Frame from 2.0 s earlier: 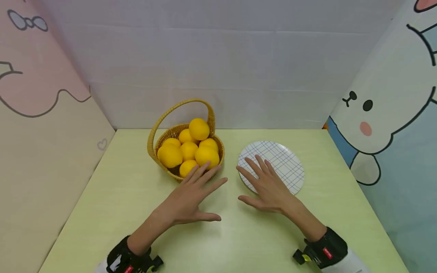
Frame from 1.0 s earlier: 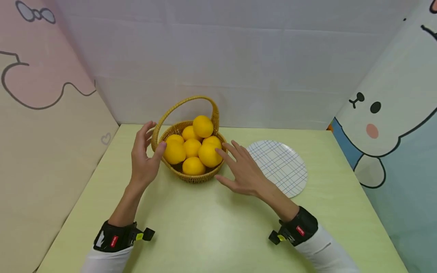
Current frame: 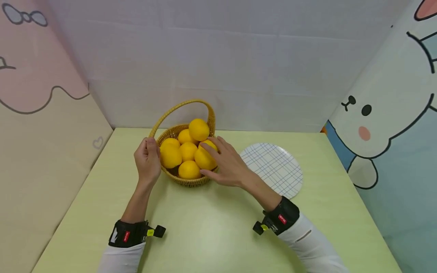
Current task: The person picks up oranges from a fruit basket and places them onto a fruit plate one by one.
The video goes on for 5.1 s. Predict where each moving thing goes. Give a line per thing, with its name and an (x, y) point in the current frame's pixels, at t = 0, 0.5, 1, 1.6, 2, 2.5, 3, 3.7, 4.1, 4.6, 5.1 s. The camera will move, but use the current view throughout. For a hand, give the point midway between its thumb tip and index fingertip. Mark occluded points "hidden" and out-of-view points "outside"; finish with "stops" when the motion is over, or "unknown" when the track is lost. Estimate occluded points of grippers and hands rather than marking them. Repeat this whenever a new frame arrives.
orange: (206, 158) (206, 158) (206, 158) (205, 158) (205, 158) (204, 155) (208, 153) (236, 149) (255, 149) (263, 146) (267, 143)
right hand: (201, 158) (197, 158) (198, 160) (198, 159) (198, 159) (197, 157) (201, 155) (231, 151) (249, 148) (258, 145) (263, 142)

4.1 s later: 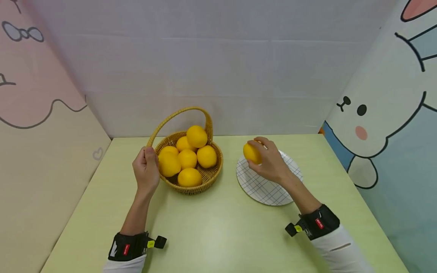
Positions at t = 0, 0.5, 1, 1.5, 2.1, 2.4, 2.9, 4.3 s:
orange: (253, 152) (262, 149) (265, 147) (265, 148) (265, 149) (264, 148) (263, 148) (260, 149)
right hand: (248, 152) (257, 149) (262, 145) (261, 145) (260, 146) (260, 144) (259, 144) (255, 145)

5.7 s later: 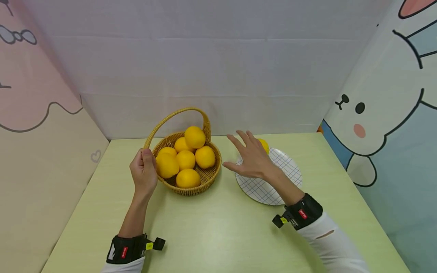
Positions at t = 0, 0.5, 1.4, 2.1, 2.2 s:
right hand: (226, 150) (206, 155) (185, 151) (183, 143) (183, 142)

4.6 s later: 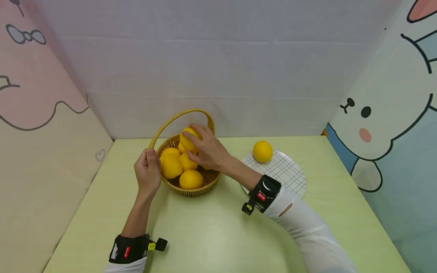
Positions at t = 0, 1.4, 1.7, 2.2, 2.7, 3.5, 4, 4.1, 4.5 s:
orange: (190, 140) (246, 141) (259, 141) (278, 143) (286, 147) (283, 152) stops
right hand: (185, 143) (240, 143) (254, 142) (275, 143) (282, 146) (278, 150) stops

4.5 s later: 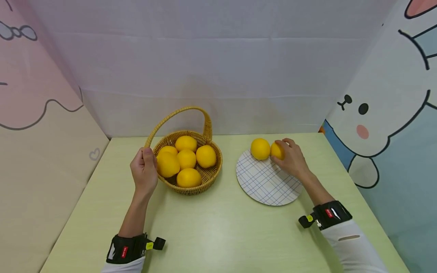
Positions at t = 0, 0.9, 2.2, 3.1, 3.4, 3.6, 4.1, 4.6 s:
right hand: (274, 149) (274, 147) (269, 145) (236, 149) (225, 150) (215, 152) (195, 158) (176, 164)

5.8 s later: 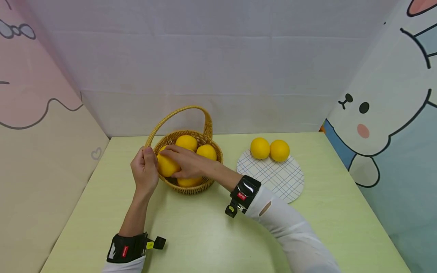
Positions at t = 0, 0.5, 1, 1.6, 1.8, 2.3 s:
orange: (169, 165) (169, 164) (167, 161) (173, 154) (175, 153) (182, 153)
right hand: (165, 165) (165, 164) (166, 162) (172, 154) (175, 153) (181, 153)

